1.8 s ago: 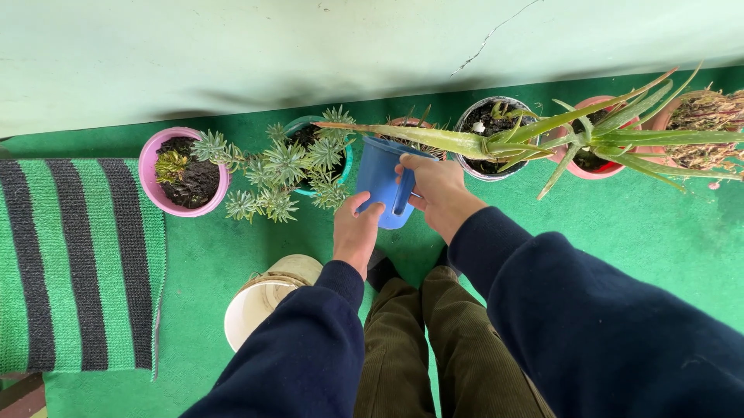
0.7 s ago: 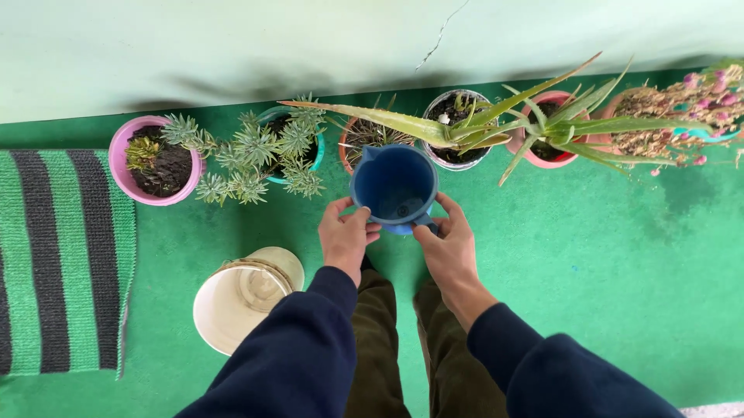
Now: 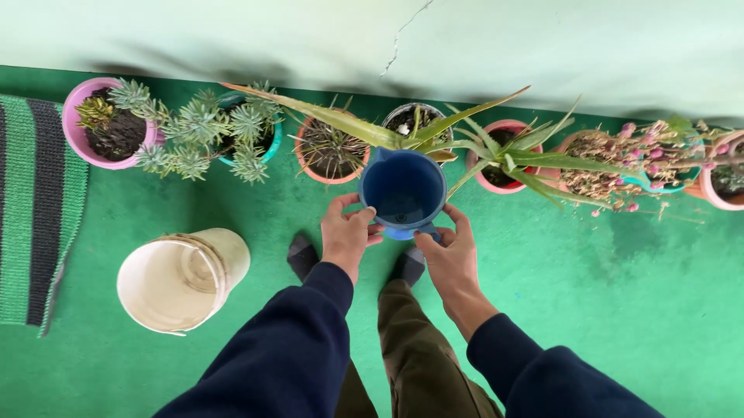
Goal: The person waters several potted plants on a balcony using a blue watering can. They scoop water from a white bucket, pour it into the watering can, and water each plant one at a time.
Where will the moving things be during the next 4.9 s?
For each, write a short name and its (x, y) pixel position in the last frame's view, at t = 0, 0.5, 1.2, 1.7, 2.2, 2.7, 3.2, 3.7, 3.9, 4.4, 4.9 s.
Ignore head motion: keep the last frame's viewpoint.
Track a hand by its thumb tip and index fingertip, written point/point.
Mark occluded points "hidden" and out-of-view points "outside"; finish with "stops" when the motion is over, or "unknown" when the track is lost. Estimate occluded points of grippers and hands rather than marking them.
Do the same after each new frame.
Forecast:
blue plastic jug: (402, 193) (452, 200) (449, 197) (451, 215) (451, 203) (451, 196) (451, 195) (462, 197) (469, 200) (462, 197) (457, 202)
left hand: (370, 208)/(363, 197) (433, 205)/(408, 194) (433, 196)/(406, 187) (440, 203)/(413, 197) (442, 203)/(414, 192) (444, 191)/(414, 186) (443, 188)/(415, 184) (445, 197)/(426, 194) (452, 200)/(433, 198) (442, 203)/(428, 201) (428, 205)/(413, 201)
right hand: (419, 237)/(442, 207) (473, 226)/(489, 202) (468, 219)/(484, 198) (471, 215)/(479, 201) (465, 186)/(469, 178) (461, 171)/(457, 175) (460, 172)/(457, 172) (481, 197)/(495, 186) (485, 201)/(501, 188) (480, 204)/(495, 186) (481, 213)/(493, 192)

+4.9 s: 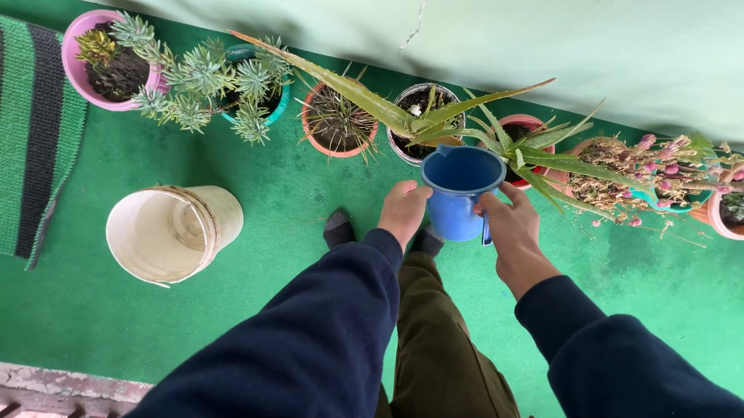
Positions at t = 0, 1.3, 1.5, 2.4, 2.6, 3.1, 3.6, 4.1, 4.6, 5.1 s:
blue plastic jug: (460, 192) (456, 175) (453, 174) (443, 171) (442, 170) (440, 171) (447, 171) (484, 191) (496, 187) (506, 172)
left hand: (431, 190)/(415, 185) (446, 177)/(416, 174) (443, 174)/(414, 173) (436, 170)/(408, 168) (434, 169)/(406, 167) (431, 167)/(403, 166) (439, 178)/(413, 176) (465, 196)/(435, 188) (491, 191)/(457, 182) (500, 182)/(465, 176)
right hand: (483, 205)/(499, 185) (464, 162)/(474, 151) (459, 159)/(468, 149) (447, 152)/(457, 143) (443, 149)/(447, 143) (435, 145)/(439, 145) (460, 166)/(476, 156) (507, 192)/(517, 183) (520, 165)/(516, 166) (533, 141)/(526, 146)

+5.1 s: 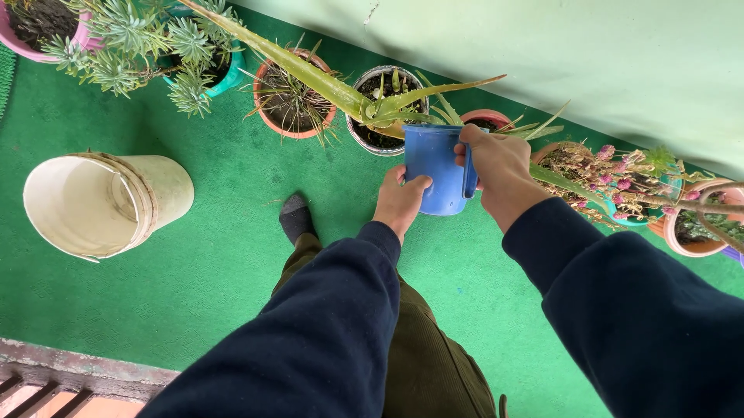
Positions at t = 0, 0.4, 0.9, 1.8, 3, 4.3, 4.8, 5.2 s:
blue plastic jug: (438, 170) (436, 168) (427, 174) (413, 178) (387, 173) (397, 154) (399, 163) (401, 161)
left hand: (431, 180)/(403, 170) (430, 179)/(402, 170) (421, 183)/(393, 175) (407, 186)/(382, 177) (373, 187)/(358, 176) (384, 178)/(377, 164) (391, 186)/(375, 172) (392, 184)/(376, 171)
right hand: (464, 140)/(459, 144) (459, 135)/(456, 138) (450, 143)/(447, 150) (431, 143)/(429, 150) (404, 156)/(407, 153) (405, 104)/(403, 114) (410, 119)/(411, 122) (409, 117)/(416, 120)

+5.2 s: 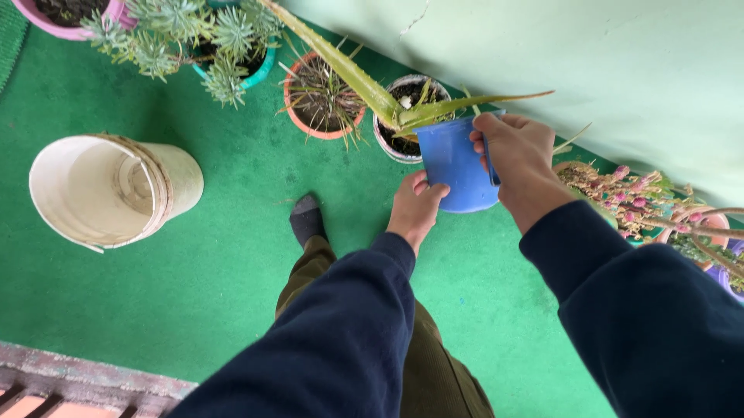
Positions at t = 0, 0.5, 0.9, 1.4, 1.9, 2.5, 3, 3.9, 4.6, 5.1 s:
blue plastic jug: (458, 165) (458, 162) (460, 148) (464, 140) (462, 156) (393, 199) (324, 216) (161, 278) outside (18, 181)
left hand: (448, 185)/(422, 174) (446, 183)/(421, 170) (448, 177)/(420, 166) (454, 167)/(424, 158) (443, 177)/(417, 171) (336, 203)/(323, 193) (247, 217)/(249, 197) (75, 290)/(94, 259) outside (12, 202)/(26, 196)
right hand: (478, 122)/(479, 126) (479, 119)/(480, 123) (477, 97)/(486, 104) (478, 82)/(489, 93) (497, 134)/(497, 134) (421, 215)/(435, 206) (364, 244)/(376, 218) (190, 304)/(224, 259) outside/(19, 189) (7, 195)/(43, 164)

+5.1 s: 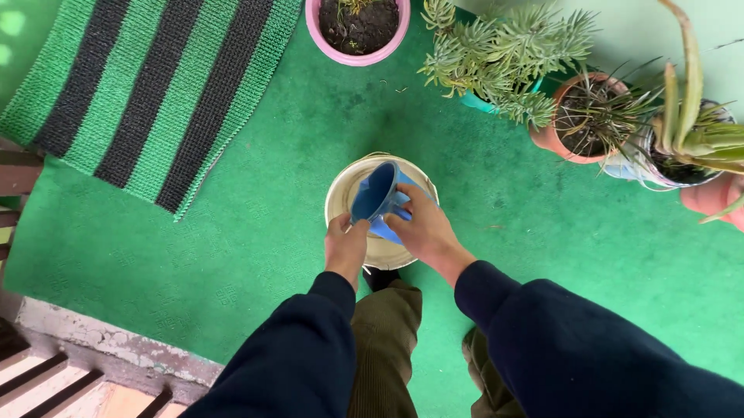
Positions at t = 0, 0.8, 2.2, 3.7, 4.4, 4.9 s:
blue plastic jug: (382, 203) (376, 210) outside outside outside outside
left hand: (367, 223)/(348, 217) (356, 225)/(338, 222) outside outside outside outside
right hand: (386, 217)/(395, 187) (380, 205)/(396, 191) outside outside outside outside

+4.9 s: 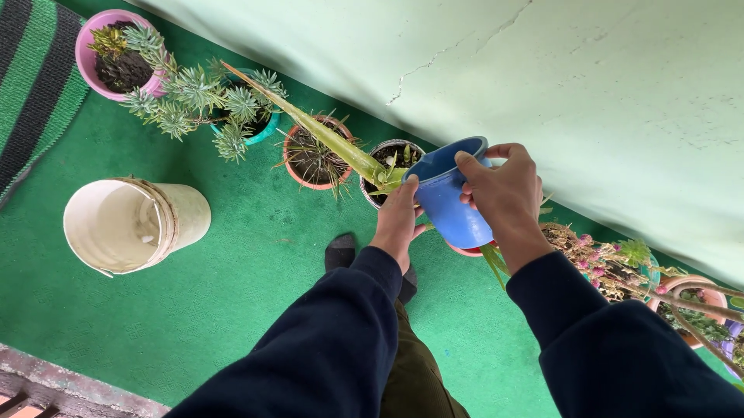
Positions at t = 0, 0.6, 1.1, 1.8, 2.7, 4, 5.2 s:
blue plastic jug: (453, 193) (446, 185) (445, 188) (444, 183) (439, 178) (434, 167) (488, 243)
left hand: (415, 172)/(413, 182) (407, 169)/(408, 180) (410, 179)/(404, 182) (405, 169)/(402, 181) (404, 168)/(399, 175) (398, 167)/(394, 173) (440, 226)/(440, 217)
right hand: (465, 156)/(490, 158) (459, 151)/(483, 150) (470, 170)/(487, 161) (459, 161)/(477, 145) (458, 167)/(477, 145) (454, 165)/(470, 140) (521, 258)/(531, 244)

